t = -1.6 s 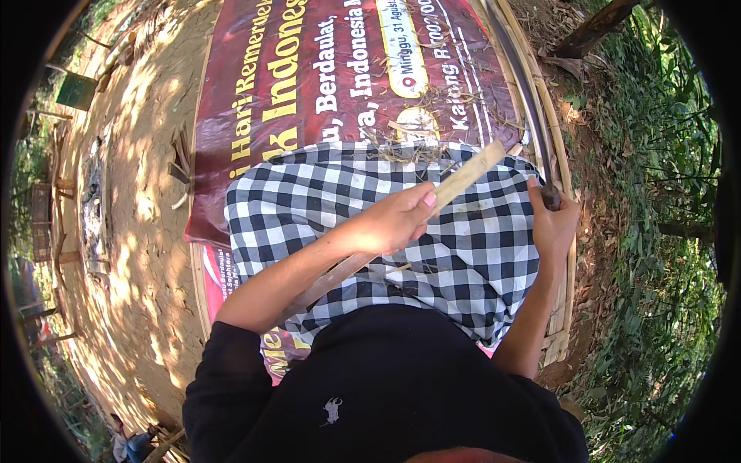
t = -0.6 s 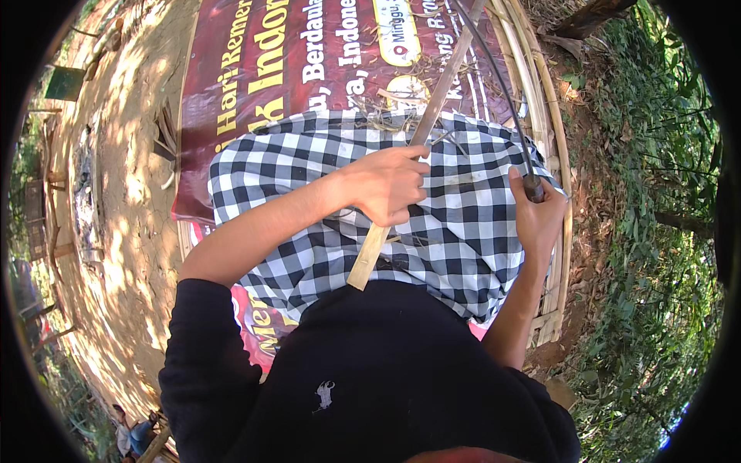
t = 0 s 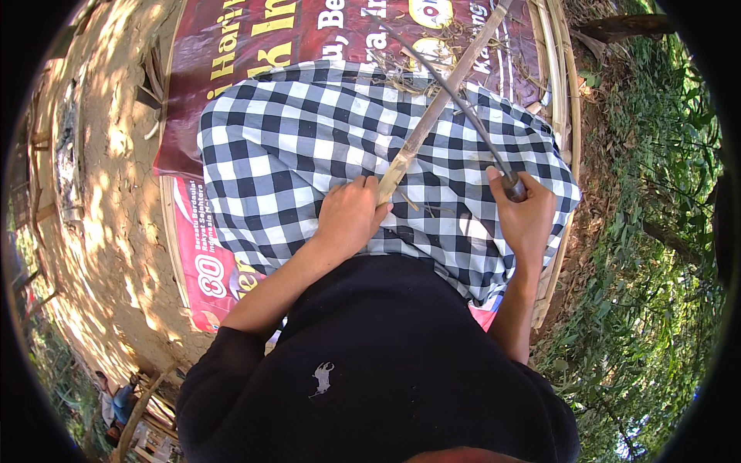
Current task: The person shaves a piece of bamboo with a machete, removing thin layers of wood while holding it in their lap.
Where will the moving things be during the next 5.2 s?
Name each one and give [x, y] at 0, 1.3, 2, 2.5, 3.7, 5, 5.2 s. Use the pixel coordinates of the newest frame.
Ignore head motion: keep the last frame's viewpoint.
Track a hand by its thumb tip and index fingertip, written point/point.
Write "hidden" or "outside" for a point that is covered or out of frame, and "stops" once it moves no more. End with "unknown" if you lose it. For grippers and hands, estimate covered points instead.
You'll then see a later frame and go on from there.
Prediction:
long bamboo strip: [441, 101] [460, 96] [442, 91] [438, 85] [445, 79] [425, 77] [425, 75]
dark-bladed machete: [459, 104] [377, 156] [420, 125] [402, 136] [380, 150] [386, 148] [397, 141]
left hand: [391, 203]/[371, 197] [423, 189]/[430, 200] [398, 168]/[422, 185] [395, 165]/[416, 179] [409, 175]/[422, 181] [384, 158]/[404, 173] [382, 158]/[398, 175]
right hand: [492, 172]/[510, 196] [461, 197]/[474, 198] [493, 168]/[505, 172] [482, 183]/[493, 184] [469, 186]/[479, 184] [476, 193]/[487, 192] [479, 183]/[488, 183]

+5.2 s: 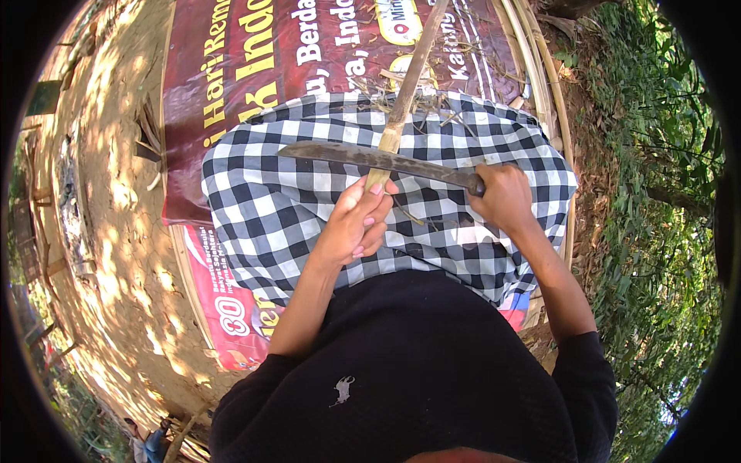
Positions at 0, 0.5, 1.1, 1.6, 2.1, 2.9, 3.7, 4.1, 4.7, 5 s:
long bamboo strip: [405, 97] [421, 96] [425, 101] [428, 106] [403, 103] [403, 103] [408, 105] [408, 108] [393, 108] [395, 105]
dark-bladed machete: [391, 163] [403, 138] [376, 173] [427, 116] [425, 131] [369, 164] [390, 137] [373, 163] [392, 163] [411, 131]
left hand: [379, 184]/[397, 197] [388, 192]/[406, 201] [394, 203]/[410, 208] [397, 209]/[412, 213] [384, 200]/[402, 206] [386, 202]/[401, 205] [391, 206]/[403, 206] [393, 207]/[402, 205] [374, 195]/[393, 202] [377, 199]/[394, 206]
right hand: [476, 190]/[484, 189] [485, 169]/[492, 167] [465, 186]/[476, 185] [479, 164]/[491, 166] [492, 180]/[500, 178] [459, 184]/[469, 182] [461, 174]/[471, 171] [459, 172]/[470, 170] [479, 183]/[486, 181] [480, 170]/[489, 169]

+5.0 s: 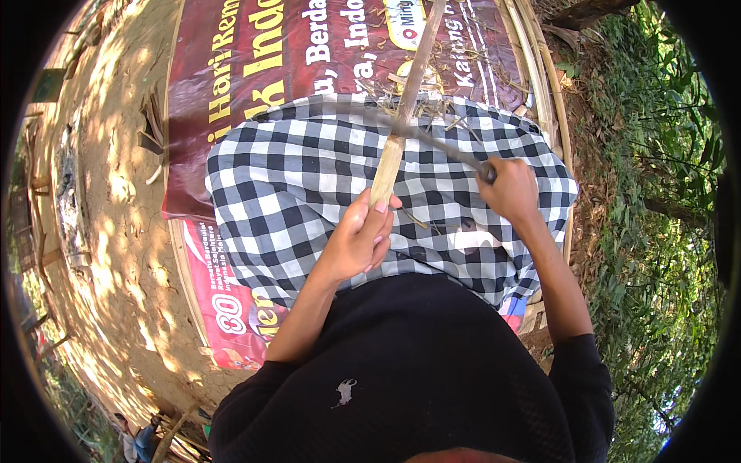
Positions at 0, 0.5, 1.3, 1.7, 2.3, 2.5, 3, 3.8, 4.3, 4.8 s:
long bamboo strip: [405, 109] [412, 110] [440, 100] [410, 91] [384, 87] [406, 90] [403, 93] [412, 90] [423, 101] [422, 98]
dark-bladed machete: [417, 135] [391, 157] [364, 157] [365, 139] [365, 143] [356, 147] [344, 159] [344, 159] [381, 118] [360, 151]
left hand: [384, 200]/[400, 208] [389, 195]/[411, 193] [418, 180]/[423, 195] [403, 166]/[414, 182] [373, 170]/[396, 187] [386, 179]/[406, 196] [389, 177]/[406, 191] [391, 182]/[407, 196] [391, 196]/[406, 211] [397, 192]/[410, 206]
right hand: [483, 176]/[492, 176] [467, 190]/[478, 192] [464, 184]/[475, 178] [464, 167]/[471, 160] [467, 167]/[478, 168] [462, 172]/[471, 168] [453, 171]/[461, 161] [458, 159]/[464, 147] [476, 140]/[488, 141] [464, 166]/[473, 159]

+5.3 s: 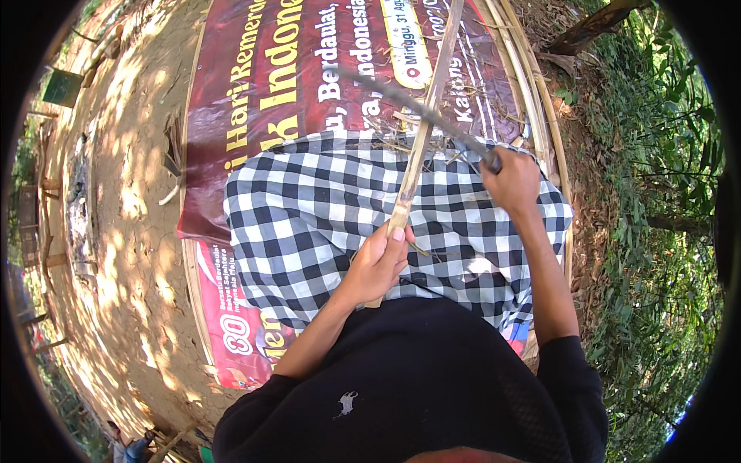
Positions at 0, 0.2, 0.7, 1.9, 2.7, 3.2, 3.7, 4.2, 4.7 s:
long bamboo strip: [423, 137] [421, 135] [414, 138] [407, 138] [406, 136] [422, 150] [416, 144] [441, 160] [442, 155]
dark-bladed machete: [426, 113] [362, 183] [378, 201] [374, 185] [375, 183] [479, 95] [456, 80] [471, 93] [408, 177]
left hand: [402, 229]/[412, 244] [401, 222]/[410, 235] [394, 219]/[403, 232] [393, 217]/[405, 231] [395, 214]/[405, 226] [398, 242]/[407, 257] [383, 240]/[404, 254] [410, 224]/[426, 226] [426, 206]/[431, 222]
right hand: [483, 165]/[493, 167] [451, 200]/[461, 196] [464, 201]/[471, 196] [468, 196]/[477, 194] [473, 189]/[480, 184] [504, 146]/[511, 150] [455, 142]/[454, 161] [434, 168]/[437, 177] [486, 213]/[493, 211]

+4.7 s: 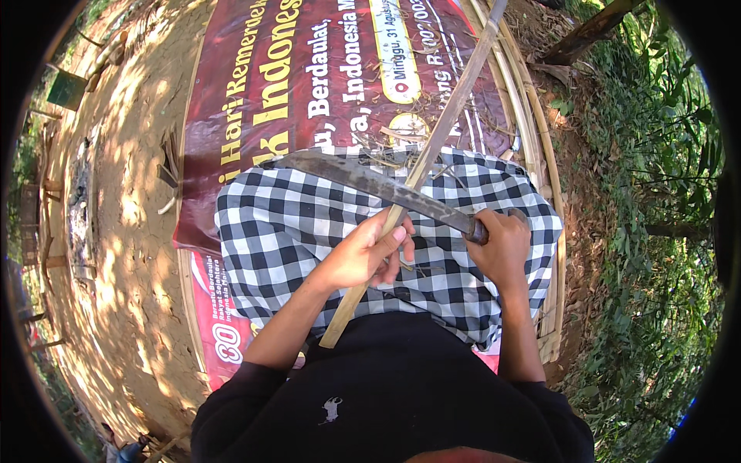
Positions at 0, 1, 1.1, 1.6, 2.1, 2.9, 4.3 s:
long bamboo strip: [423, 169] [398, 157] [399, 159] [415, 161] [414, 155] [392, 164] [385, 196]
dark-bladed machete: [391, 191] [394, 164] [363, 203] [362, 215] [392, 171] [418, 156] [396, 187]
left hand: [405, 220]/[412, 236] [383, 219]/[386, 234] [383, 220]/[386, 236] [386, 232]/[390, 250] [389, 232]/[390, 245] [373, 220]/[388, 238] [380, 268]/[389, 267]
right hand: [470, 227]/[477, 224] [467, 209]/[472, 205] [453, 215]/[458, 210] [452, 220]/[456, 215] [473, 202]/[479, 199] [474, 202]/[482, 204] [458, 236]/[470, 237]

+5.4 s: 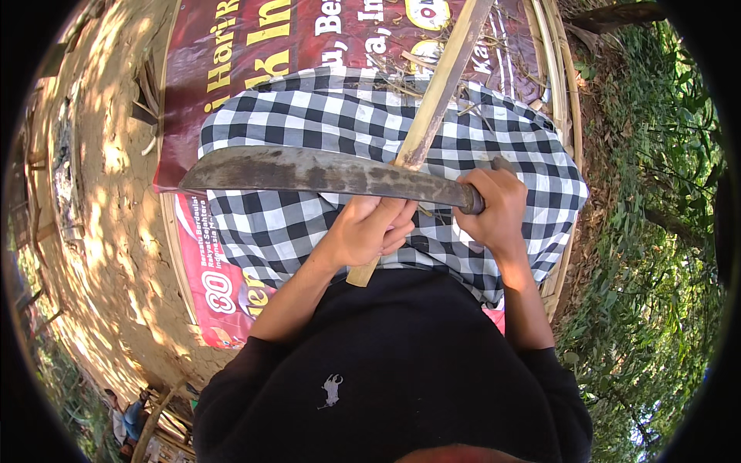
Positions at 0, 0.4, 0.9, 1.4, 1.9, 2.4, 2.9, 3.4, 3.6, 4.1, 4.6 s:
long bamboo strip: [426, 123] [427, 121] [422, 83] [456, 99] [433, 87] [416, 93] [423, 88] [428, 95] [412, 82] [450, 94] [432, 93]
dark-bladed machete: [353, 176] [356, 177] [400, 121] [385, 162] [393, 130] [527, 57] [370, 137] [371, 153] [388, 119] [378, 154] [437, 75]
left hand: [403, 183]/[423, 195] [403, 186]/[416, 201] [406, 136]/[423, 156] [421, 168]/[432, 184] [411, 158]/[424, 176] [393, 175]/[408, 193] [389, 148]/[414, 173] [403, 175]/[417, 194] [398, 155]/[415, 174] [407, 174]/[418, 197] [403, 181]/[412, 202]
right hand: [460, 200]/[466, 186] [463, 197]/[471, 187] [492, 159]/[502, 151] [492, 163]/[499, 150] [493, 145]/[500, 134] [545, 125]/[551, 127] [477, 170]/[486, 170] [482, 165]/[494, 158] [488, 154]/[498, 152] [487, 156]/[494, 151] [504, 142]/[511, 142]

